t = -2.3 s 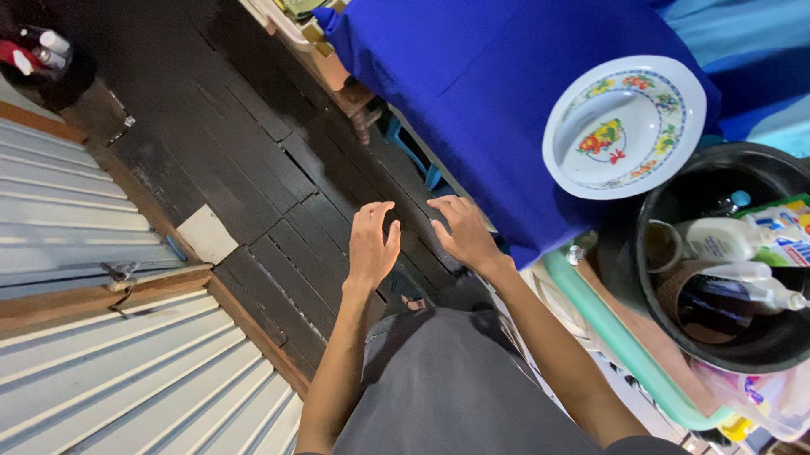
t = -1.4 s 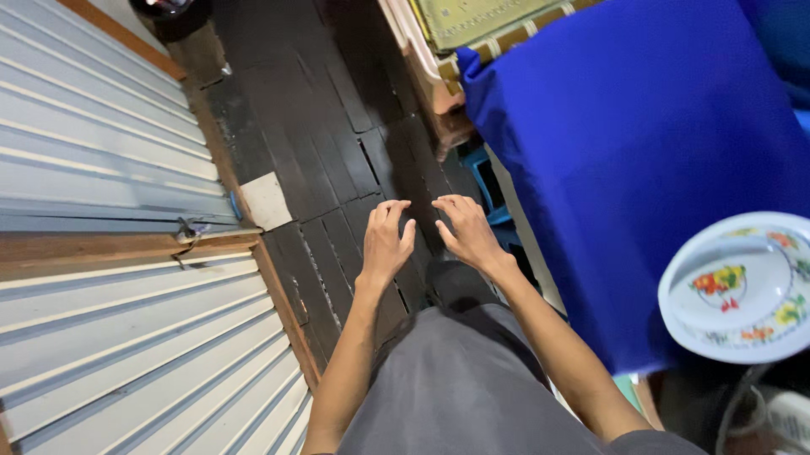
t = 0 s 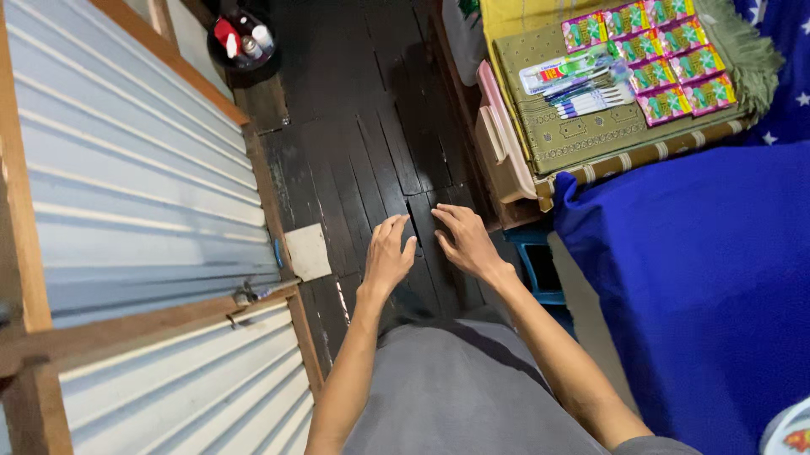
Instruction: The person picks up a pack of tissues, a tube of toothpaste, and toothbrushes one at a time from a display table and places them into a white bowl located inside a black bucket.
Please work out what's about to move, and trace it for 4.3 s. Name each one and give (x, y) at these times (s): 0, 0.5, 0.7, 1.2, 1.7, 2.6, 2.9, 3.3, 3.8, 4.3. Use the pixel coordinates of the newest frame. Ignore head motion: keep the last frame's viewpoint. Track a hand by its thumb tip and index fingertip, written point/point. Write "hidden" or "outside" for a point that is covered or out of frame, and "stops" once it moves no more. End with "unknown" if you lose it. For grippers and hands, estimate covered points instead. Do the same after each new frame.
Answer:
left hand: (412, 239)/(405, 215) (402, 223)/(399, 202) (399, 214)/(396, 194) (395, 147)/(393, 124) (418, 94)/(417, 72) (499, 81)/(506, 58) (514, 71)/(523, 51) (519, 44)/(529, 27) (523, 3)/outside outside
right hand: (438, 235)/(435, 211) (428, 224)/(427, 202) (424, 212)/(424, 192) (418, 146)/(419, 127) (441, 100)/(442, 79) (520, 98)/(527, 81) (531, 95)/(539, 80) (535, 73)/(546, 63) (538, 37)/(549, 31) (530, 38)/(544, 36)

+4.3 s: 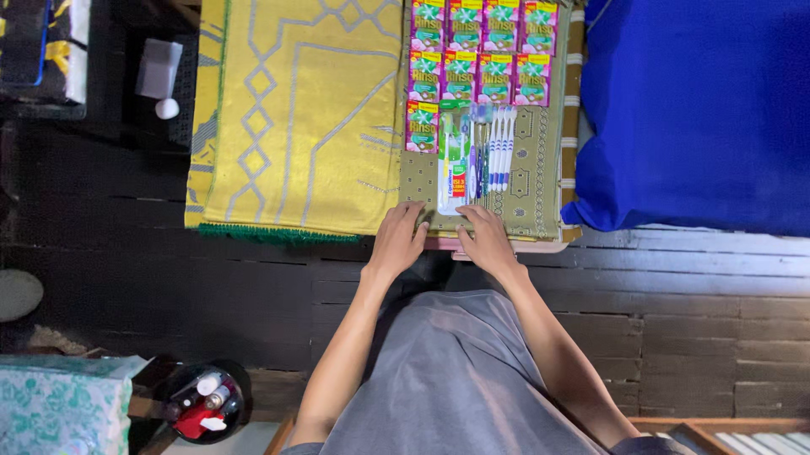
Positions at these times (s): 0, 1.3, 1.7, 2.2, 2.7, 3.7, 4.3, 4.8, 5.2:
green toothbrush multipack: (454, 158) (454, 157) (453, 158) (449, 164) (447, 169) (458, 169) (537, 192) (621, 242) (660, 278)
left hand: (424, 224)/(422, 203) (454, 212)/(448, 190) (446, 203)/(438, 180) (443, 202)/(439, 185) (440, 208)/(431, 192) (435, 183)/(440, 164) (524, 217)/(534, 185) (631, 277)/(643, 245) (679, 317)/(692, 287)
right hand: (460, 229)/(459, 211) (472, 215)/(472, 191) (463, 210)/(467, 190) (458, 199)/(471, 184) (454, 199)/(459, 188) (459, 197)/(468, 182) (545, 229)/(560, 214) (646, 293)/(655, 276) (683, 335)/(705, 318)

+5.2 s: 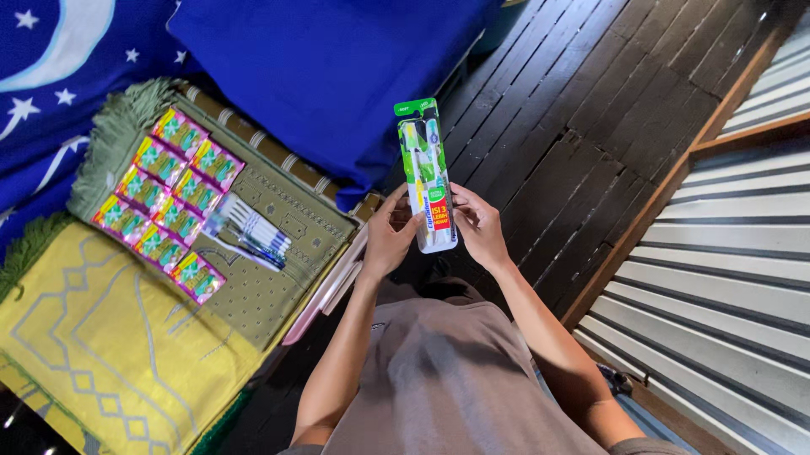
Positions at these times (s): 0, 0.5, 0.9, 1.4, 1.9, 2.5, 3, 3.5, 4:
green toothbrush multipack: (427, 176) (466, 134) (509, 74) (530, 33) outside outside outside outside outside
left hand: (422, 216)/(410, 184) (459, 173)/(450, 139) (494, 114)/(489, 79) (511, 70)/(509, 36) (556, 19)/outside outside outside outside outside
right hand: (455, 212)/(451, 185) (488, 176)/(488, 148) (526, 124)/(530, 92) (540, 87)/(546, 56) (581, 40)/(590, 8) outside outside outside outside

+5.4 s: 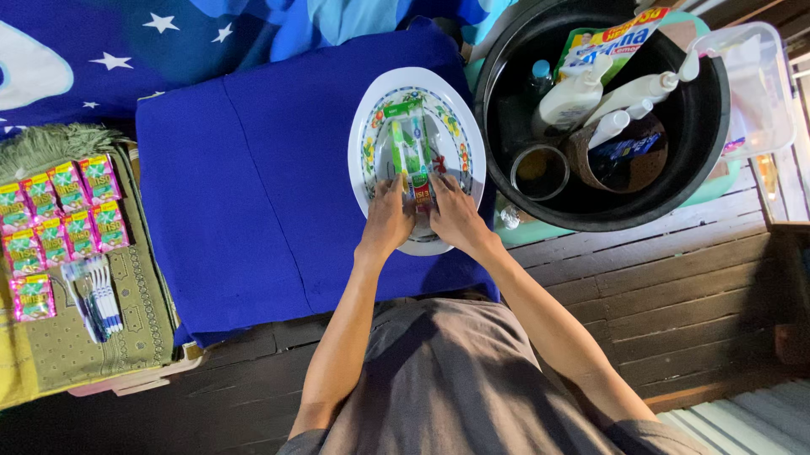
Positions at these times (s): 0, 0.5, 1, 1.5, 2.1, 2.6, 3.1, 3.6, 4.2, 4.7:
left hand: (411, 204)/(399, 172) (409, 209)/(400, 168) (409, 208)/(400, 169) (407, 211)/(400, 169) (406, 207)/(397, 166) (410, 209)/(403, 177) (413, 209)/(407, 175) (410, 221)/(407, 193) (345, 276)/(331, 260) (262, 378)/(240, 370)
right hand: (435, 210)/(434, 172) (441, 202)/(433, 166) (442, 199)/(433, 165) (444, 199)/(432, 164) (441, 196)/(434, 163) (441, 201)/(429, 171) (444, 199)/(431, 170) (434, 198)/(421, 179) (359, 262)/(342, 244) (286, 354)/(265, 341)

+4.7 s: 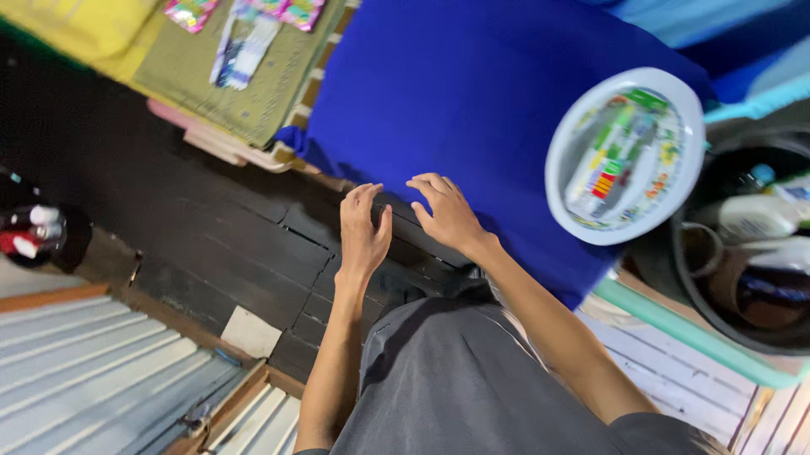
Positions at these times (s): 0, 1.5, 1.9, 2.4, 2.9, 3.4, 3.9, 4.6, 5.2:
left hand: (387, 208)/(379, 187) (185, 170)/(173, 155) (172, 130)/(160, 114) (173, 112)/(164, 96) (165, 75)/(163, 60) (161, 42)/(163, 29) (185, 38)/(188, 27) (201, 49)/(201, 39) (173, 29)/(184, 18)
right hand: (416, 207)/(410, 183) (202, 159)/(192, 141) (194, 119)/(185, 104) (199, 103)/(194, 88) (197, 71)/(198, 57) (191, 48)/(197, 33) (208, 47)/(211, 33) (206, 46)/(211, 33) (193, 35)/(199, 32)

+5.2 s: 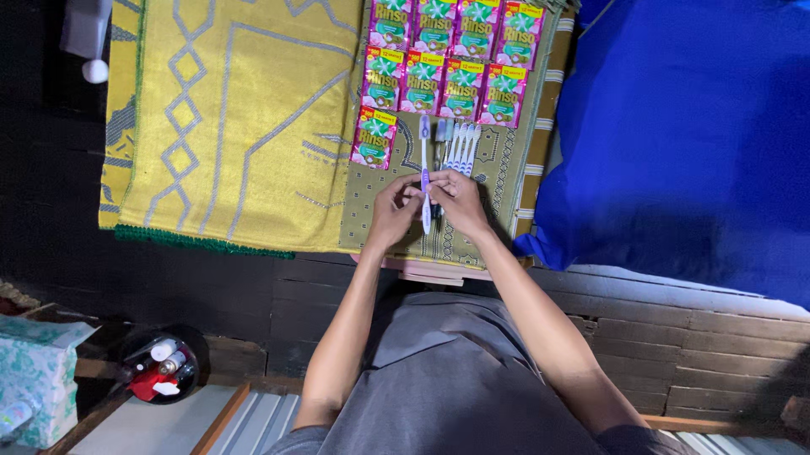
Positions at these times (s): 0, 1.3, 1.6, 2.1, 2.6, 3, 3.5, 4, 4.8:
purple and white toothbrush: (425, 174) (601, 266) (661, 311) (719, 351) (800, 344) outside outside outside outside
left hand: (420, 197)/(423, 178) (628, 301)/(631, 288) (702, 355)/(703, 342) (755, 401)/(765, 389) outside outside outside outside outside
right hand: (429, 189)/(428, 180) (634, 301)/(629, 295) (700, 352)/(695, 345) (764, 397)/(761, 388) outside outside outside outside outside

